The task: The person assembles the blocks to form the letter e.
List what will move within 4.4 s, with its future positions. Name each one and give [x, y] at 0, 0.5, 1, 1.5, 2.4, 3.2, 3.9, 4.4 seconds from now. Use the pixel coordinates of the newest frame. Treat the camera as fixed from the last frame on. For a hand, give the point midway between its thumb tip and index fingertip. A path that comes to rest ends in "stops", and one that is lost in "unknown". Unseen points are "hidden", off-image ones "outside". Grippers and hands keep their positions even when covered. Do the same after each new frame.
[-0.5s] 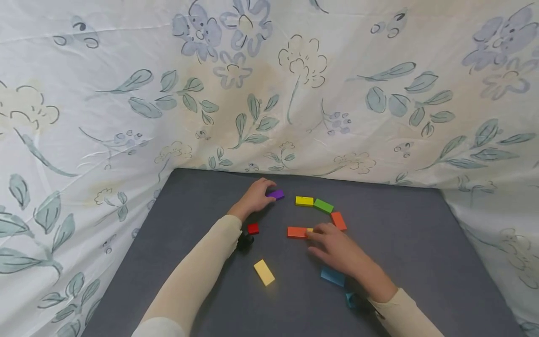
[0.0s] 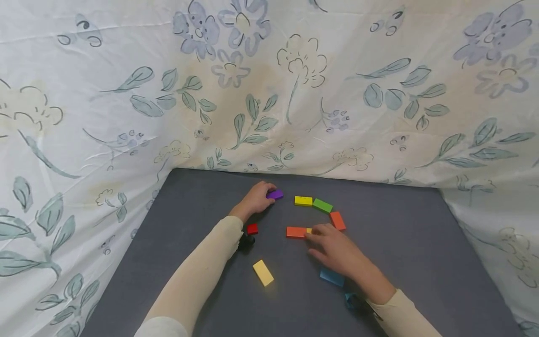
purple block: [275, 195] [274, 198] [276, 199] [280, 199] [285, 204] [291, 194] [291, 192] [288, 206]
left hand: [278, 195] [276, 198] [278, 199] [282, 200] [287, 204] [293, 196] [293, 195] [291, 206]
right hand: [309, 246] [310, 249] [310, 250] [310, 250] [311, 249] [320, 235] [320, 233] [317, 249]

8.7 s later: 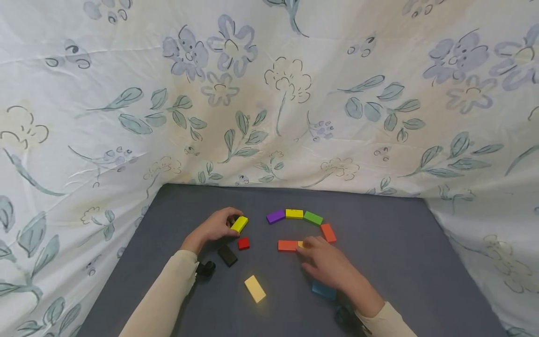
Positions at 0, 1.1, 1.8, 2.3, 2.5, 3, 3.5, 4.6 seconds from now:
yellow block: [239, 225] [247, 225] [252, 210] [254, 212] [255, 212] [258, 212] [260, 212] [258, 217]
left hand: [242, 226] [249, 226] [255, 213] [257, 214] [259, 214] [262, 214] [264, 215] [263, 220]
right hand: [302, 259] [301, 258] [295, 242] [295, 242] [295, 242] [295, 242] [295, 243] [292, 248]

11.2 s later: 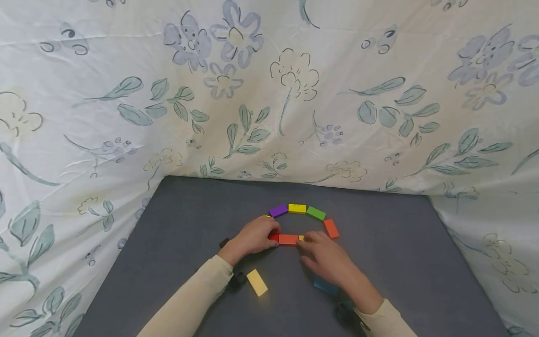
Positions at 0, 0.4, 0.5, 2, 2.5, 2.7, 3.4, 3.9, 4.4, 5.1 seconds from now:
black block: [224, 242] [224, 242] [224, 242] [224, 242] [224, 242] [224, 242] [226, 254] [228, 252] [237, 250] [254, 252]
left hand: [281, 242] [281, 241] [281, 241] [239, 235] [230, 244] [229, 248] [228, 253] [229, 251] [239, 249] [255, 249]

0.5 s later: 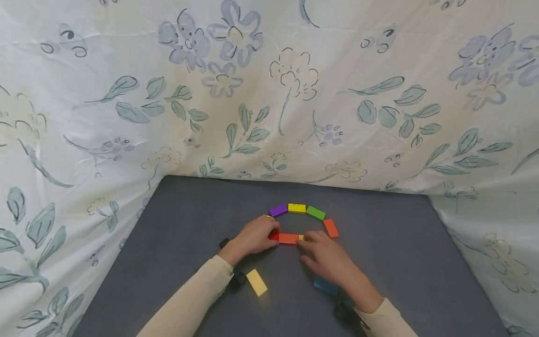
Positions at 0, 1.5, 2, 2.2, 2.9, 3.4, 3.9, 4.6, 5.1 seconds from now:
black block: [224, 242] [224, 242] [224, 242] [224, 242] [225, 252] [227, 251] [236, 249] [253, 251] [261, 251]
left hand: [281, 241] [238, 234] [230, 244] [228, 248] [227, 253] [228, 251] [239, 249] [254, 248] [260, 250]

